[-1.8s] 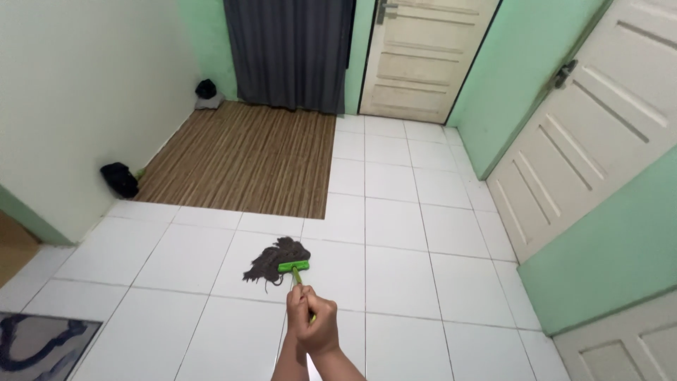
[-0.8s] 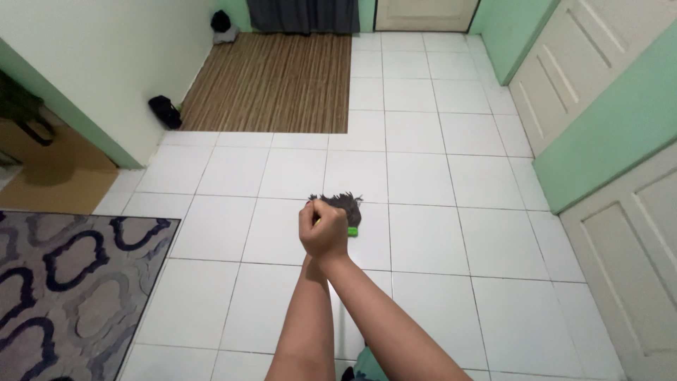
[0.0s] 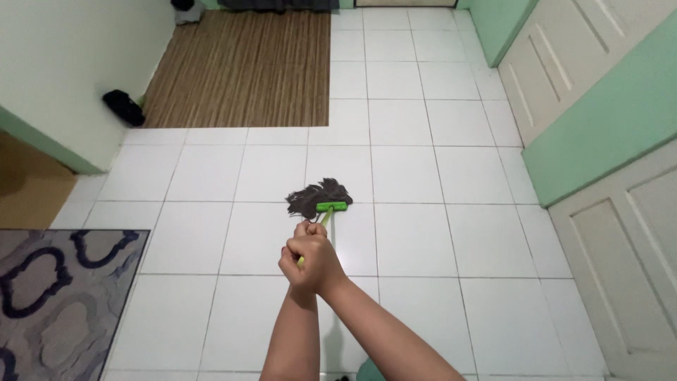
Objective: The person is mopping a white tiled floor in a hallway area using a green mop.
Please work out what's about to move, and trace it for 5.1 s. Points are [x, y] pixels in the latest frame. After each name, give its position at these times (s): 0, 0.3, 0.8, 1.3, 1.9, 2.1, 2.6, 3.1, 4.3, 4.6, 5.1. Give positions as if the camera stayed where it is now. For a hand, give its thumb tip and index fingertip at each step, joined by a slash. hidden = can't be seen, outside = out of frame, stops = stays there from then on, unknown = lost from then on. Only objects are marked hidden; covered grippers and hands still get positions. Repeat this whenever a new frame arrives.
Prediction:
green mop with dark strings: [326, 202] [339, 157] [345, 136] [356, 192] [386, 243] [385, 233] [395, 162] [398, 137] [437, 239] [441, 221] [456, 150]
left hand: [307, 238]/[316, 234] [321, 197]/[328, 190] [337, 176]/[342, 176] [328, 223]/[336, 227] [337, 250]/[343, 249] [333, 249]/[340, 251] [362, 188]/[376, 193] [382, 179]/[387, 184] [363, 232]/[366, 239] [376, 230]/[386, 242] [411, 186]/[425, 191]
right hand: [288, 254]/[303, 266] [307, 206]/[318, 215] [330, 180]/[338, 189] [329, 224]/[335, 241] [351, 262]/[358, 287] [358, 249]/[365, 273] [375, 185]/[378, 201] [376, 186]/[382, 198] [404, 232]/[405, 258] [403, 232]/[408, 252] [449, 175]/[452, 183]

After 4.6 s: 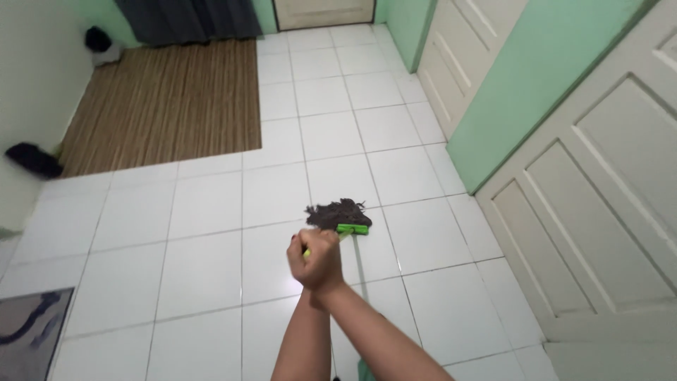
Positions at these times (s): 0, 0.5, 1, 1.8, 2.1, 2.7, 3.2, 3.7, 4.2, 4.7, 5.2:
green mop with dark strings: [345, 220] [360, 152] [366, 120] [354, 173] [416, 216] [415, 210] [415, 132] [423, 99] [428, 124] [457, 175] [456, 171]
left hand: [295, 239]/[307, 249] [331, 191]/[347, 193] [349, 158]/[359, 161] [370, 182]/[369, 183] [373, 200]/[375, 202] [358, 195]/[365, 197] [381, 161]/[391, 168] [402, 135]/[411, 143] [394, 157]/[406, 159] [411, 182]/[412, 181] [397, 188]/[408, 197]
right hand: [295, 237]/[304, 255] [343, 177]/[347, 183] [356, 142]/[359, 149] [373, 147]/[378, 166] [384, 161]/[388, 187] [399, 140]/[401, 165] [402, 145]/[407, 155] [426, 113]/[427, 120] [429, 131]/[428, 136] [447, 151]/[451, 169] [445, 174]/[452, 188]

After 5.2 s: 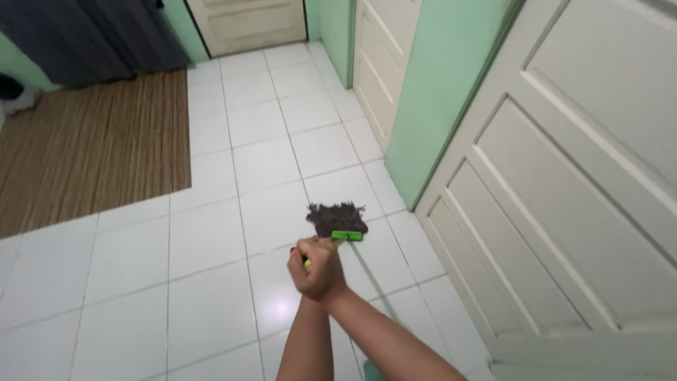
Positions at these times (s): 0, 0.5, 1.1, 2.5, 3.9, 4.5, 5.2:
green mop with dark strings: [342, 225] [352, 173] [351, 135] [355, 205] [387, 198] [387, 206] [384, 335]
left hand: [299, 239]/[312, 247] [331, 184]/[342, 189] [345, 163]/[347, 181] [382, 192]/[377, 187] [369, 201]/[384, 200] [390, 221]/[394, 222] [406, 279]/[407, 280]
right hand: [295, 252]/[306, 265] [330, 179]/[337, 187] [340, 146]/[346, 153] [382, 160]/[386, 183] [398, 201]/[397, 209] [417, 218]/[411, 226] [435, 299]/[436, 327]

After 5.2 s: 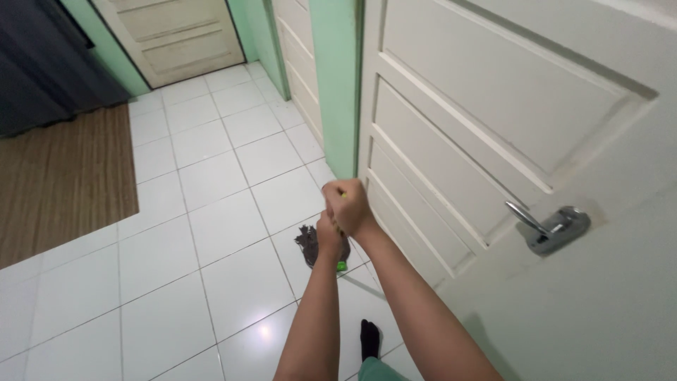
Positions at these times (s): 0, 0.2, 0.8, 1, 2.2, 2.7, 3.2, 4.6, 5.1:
green mop with dark strings: [313, 248] [308, 245] [329, 189] [333, 176] [353, 258] [358, 270] [354, 232] [316, 254] [320, 306]
left hand: [337, 213]/[340, 216] [335, 215]/[334, 215] [317, 209]/[328, 213] [325, 201]/[335, 210] [386, 230]/[376, 226] [389, 242]/[386, 246] [366, 205]/[374, 214] [325, 238]/[342, 247] [319, 268]/[343, 279]
right hand: [327, 187]/[332, 210] [319, 212]/[332, 226] [331, 191]/[344, 200] [335, 194]/[344, 200] [380, 222]/[389, 237] [397, 251]/[407, 267] [386, 195]/[397, 210] [350, 242]/[359, 259] [343, 270]/[356, 290]

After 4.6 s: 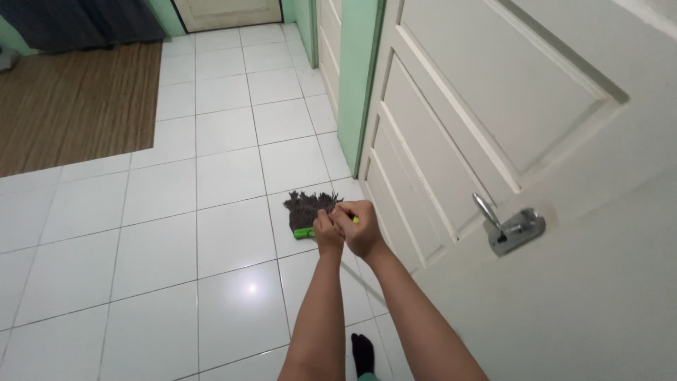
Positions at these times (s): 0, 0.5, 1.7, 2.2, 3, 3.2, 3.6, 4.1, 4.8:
green mop with dark strings: [306, 218] [297, 265] [300, 178] [279, 217] [261, 250] [264, 237] [251, 187] [256, 183] [207, 252]
left hand: [322, 208]/[337, 220] [309, 234]/[329, 250] [299, 199]/[309, 210] [291, 218]/[304, 231] [260, 250]/[272, 254] [259, 242]/[271, 251] [250, 215]/[264, 229] [250, 197]/[260, 208] [229, 235]/[244, 240]
right hand: [335, 210]/[340, 228] [320, 232]/[328, 254] [305, 213]/[308, 219] [285, 236]/[292, 246] [235, 288]/[244, 297] [235, 282]/[242, 287] [240, 238]/[246, 244] [238, 204]/[247, 209] [194, 260]/[202, 274]

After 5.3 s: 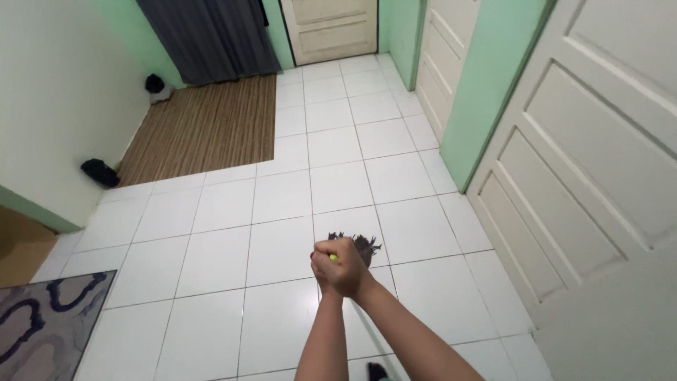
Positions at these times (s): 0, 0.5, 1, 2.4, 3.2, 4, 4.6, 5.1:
green mop with dark strings: [361, 249] [338, 199] [323, 177] [252, 267] [255, 179] [224, 234] [181, 271] [185, 232]
left hand: [327, 245]/[338, 245] [316, 212]/[330, 208] [321, 198]/[330, 210] [269, 233]/[280, 235] [258, 183]/[270, 189] [247, 196]/[263, 205] [197, 220]/[221, 232] [214, 194]/[212, 196]
right hand: [316, 254]/[329, 268] [315, 216]/[320, 222] [323, 198]/[329, 205] [229, 220]/[236, 237] [235, 186]/[241, 196] [224, 167]/[223, 182] [161, 188]/[164, 204] [149, 181]/[157, 185]

